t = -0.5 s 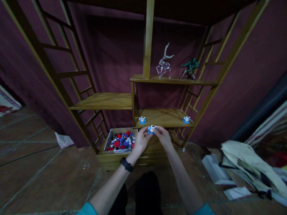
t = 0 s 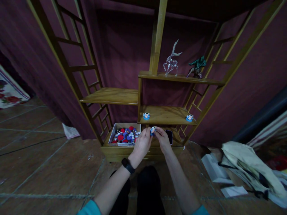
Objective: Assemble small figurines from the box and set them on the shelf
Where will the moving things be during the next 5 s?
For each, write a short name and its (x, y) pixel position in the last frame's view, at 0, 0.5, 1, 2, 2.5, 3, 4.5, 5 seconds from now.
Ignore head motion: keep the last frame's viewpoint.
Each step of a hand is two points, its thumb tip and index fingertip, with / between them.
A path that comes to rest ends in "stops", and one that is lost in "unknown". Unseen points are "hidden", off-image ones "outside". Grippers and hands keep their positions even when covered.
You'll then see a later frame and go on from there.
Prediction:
cow figurine with blue base: (152, 130) (149, 134) (147, 138) (142, 142) (142, 143) (142, 144) (143, 146) (143, 147)
left hand: (152, 137)/(153, 128) (150, 140)/(149, 132) (148, 144)/(145, 137) (143, 148)/(140, 144) (143, 149)/(140, 145) (144, 149)/(139, 145) (141, 151)/(140, 143) (143, 151)/(141, 143)
right hand: (155, 132)/(154, 128) (153, 137)/(153, 133) (150, 142)/(151, 136) (144, 148)/(145, 142) (144, 149)/(145, 143) (145, 149)/(145, 143) (145, 150)/(146, 146) (145, 150)/(147, 148)

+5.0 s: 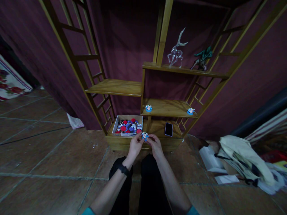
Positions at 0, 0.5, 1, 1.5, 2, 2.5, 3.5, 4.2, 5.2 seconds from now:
cow figurine with blue base: (145, 136) (145, 137) (145, 138) (145, 140) (144, 144) (138, 148) (137, 148) (138, 147) (137, 146)
left hand: (145, 139)/(143, 133) (145, 139)/(145, 134) (146, 140)/(144, 135) (146, 144)/(143, 138) (145, 148)/(143, 142) (138, 152)/(137, 146) (134, 152)/(137, 148) (133, 154)/(139, 147) (138, 150)/(137, 146)
right hand: (148, 138)/(149, 137) (147, 139)/(148, 137) (148, 139)/(148, 137) (148, 141)/(149, 139) (147, 145)/(147, 143) (140, 148)/(141, 146) (137, 151)/(138, 147) (138, 150)/(139, 146) (138, 148)/(138, 145)

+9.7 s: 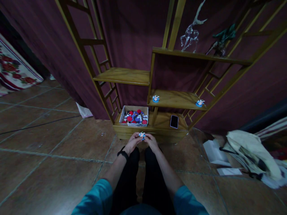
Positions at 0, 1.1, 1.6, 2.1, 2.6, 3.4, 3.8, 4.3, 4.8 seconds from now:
cow figurine with blue base: (142, 136) (144, 136) (143, 135) (143, 136) (144, 136) (156, 124) (165, 108) (166, 94) (157, 92)
left hand: (143, 138)/(141, 135) (142, 137)/(142, 135) (142, 136)/(142, 135) (142, 137)/(141, 135) (143, 137)/(142, 135) (155, 124)/(154, 123) (164, 108)/(163, 107) (166, 93)/(166, 92) unknown
right hand: (144, 137)/(144, 135) (146, 136)/(145, 134) (146, 135)/(145, 134) (146, 136)/(145, 134) (147, 136)/(146, 134) (158, 125)/(158, 122) (167, 109)/(167, 107) (168, 93)/(169, 90) (158, 92)/(159, 90)

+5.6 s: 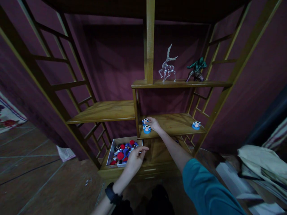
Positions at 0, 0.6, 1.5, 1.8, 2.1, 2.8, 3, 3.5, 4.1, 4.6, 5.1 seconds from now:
left hand: (146, 152)/(149, 150) (145, 161)/(148, 160) (141, 169)/(144, 169) (135, 163)/(137, 162) (126, 154)/(127, 155) (118, 151)/(119, 148) (116, 150)/(116, 146) (116, 149)/(116, 147) (126, 154)/(129, 153) (128, 157)/(131, 156) (130, 158)/(134, 157)
right hand: (144, 123)/(145, 121) (145, 124)/(144, 121) (145, 125)/(145, 122) (146, 125)/(146, 120) (152, 124)/(152, 120) (151, 125)/(152, 122) (151, 126)/(150, 123) (151, 125)/(152, 122) (151, 126)/(152, 122) (155, 142)/(154, 139) (138, 158)/(136, 158)

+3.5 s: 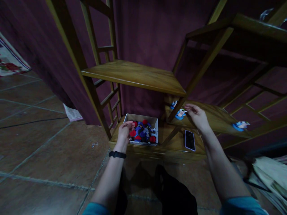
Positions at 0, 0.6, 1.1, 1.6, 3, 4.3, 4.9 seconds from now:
small white figurine part: hidden hidden hidden hidden (152, 130) (150, 130) (130, 124)
left hand: (133, 125)/(133, 123) (143, 133)/(145, 132) (145, 137)/(148, 137) (146, 139)/(150, 138) (128, 126)/(128, 123) (130, 126)/(130, 123) (136, 125)/(133, 124)
right hand: (187, 109)/(186, 105) (188, 110)/(187, 106) (196, 133)/(194, 128) (158, 142)/(155, 140) (157, 134)/(153, 130) (150, 132)/(149, 130) (146, 130)/(145, 127)

